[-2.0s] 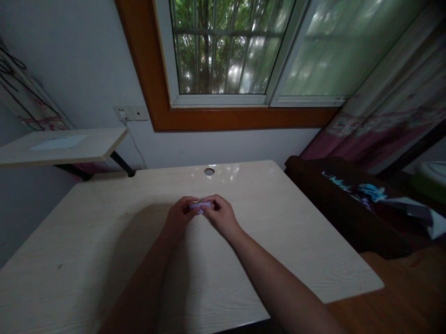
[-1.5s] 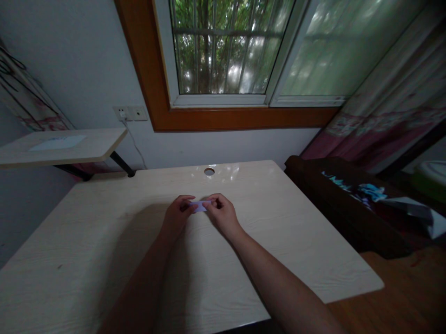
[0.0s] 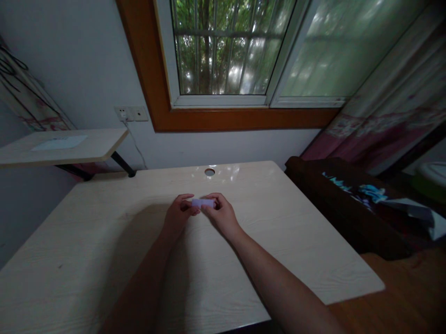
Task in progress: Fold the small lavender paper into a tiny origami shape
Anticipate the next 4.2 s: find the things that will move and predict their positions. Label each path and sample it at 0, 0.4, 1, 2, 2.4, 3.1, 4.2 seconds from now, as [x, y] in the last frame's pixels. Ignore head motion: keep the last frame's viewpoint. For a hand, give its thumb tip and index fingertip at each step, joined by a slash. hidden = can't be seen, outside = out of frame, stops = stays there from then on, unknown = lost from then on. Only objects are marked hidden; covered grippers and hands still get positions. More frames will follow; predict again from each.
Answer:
left hand: [199, 207]/[193, 197] [196, 203]/[191, 197] [195, 203]/[192, 195] [195, 207]/[195, 201] [197, 207]/[198, 204] [202, 214]/[204, 208] [194, 202]/[185, 189]
right hand: [204, 207]/[207, 199] [209, 202]/[212, 197] [212, 200]/[213, 196] [213, 198]/[215, 195] [216, 197]/[216, 194] [217, 198]/[217, 194] [205, 204]/[205, 198]

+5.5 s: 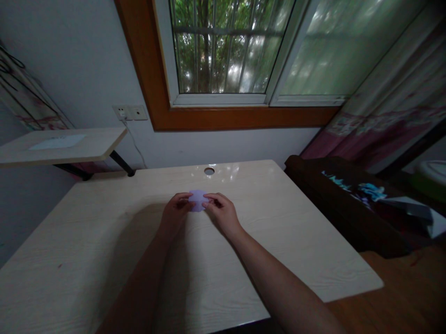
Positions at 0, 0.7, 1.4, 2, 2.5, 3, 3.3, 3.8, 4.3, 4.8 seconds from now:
small lavender paper: [197, 200] [197, 203] [198, 207] [199, 208] stops
left hand: [195, 203]/[191, 196] [194, 203]/[192, 203] [196, 205]/[195, 205] [197, 205]/[196, 205] [198, 208]/[198, 208] [198, 207]/[199, 207] [201, 211]/[199, 202] stops
right hand: [204, 204]/[204, 197] [204, 204]/[203, 203] [204, 206]/[201, 205] [204, 207]/[202, 207] [203, 208]/[202, 208] [203, 207]/[203, 208] [205, 205]/[205, 206] [205, 205]/[205, 207] [205, 205]/[206, 207] [203, 206]/[203, 204]

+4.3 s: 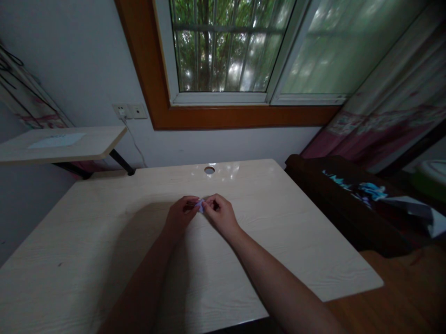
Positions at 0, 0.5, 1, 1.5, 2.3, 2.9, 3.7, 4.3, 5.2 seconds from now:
left hand: [199, 207]/[198, 200] [199, 207]/[197, 199] [197, 205]/[193, 196] [197, 204]/[198, 202] [197, 204]/[197, 205] stops

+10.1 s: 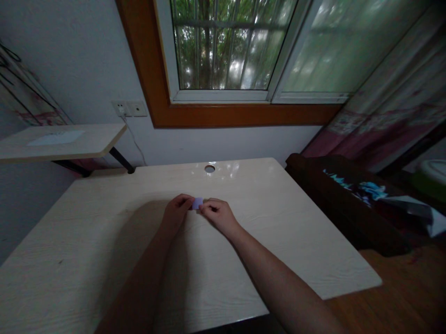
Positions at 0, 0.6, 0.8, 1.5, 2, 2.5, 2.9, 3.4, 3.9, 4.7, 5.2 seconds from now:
right hand: [201, 207]/[199, 213] [202, 204]/[201, 208] [203, 202]/[202, 206] [202, 202]/[200, 206] [202, 202]/[198, 205] [204, 201]/[200, 206] [203, 202]/[200, 201] [200, 198]/[198, 199] [200, 198]/[198, 200] [199, 201]/[197, 204] [199, 203]/[197, 202]

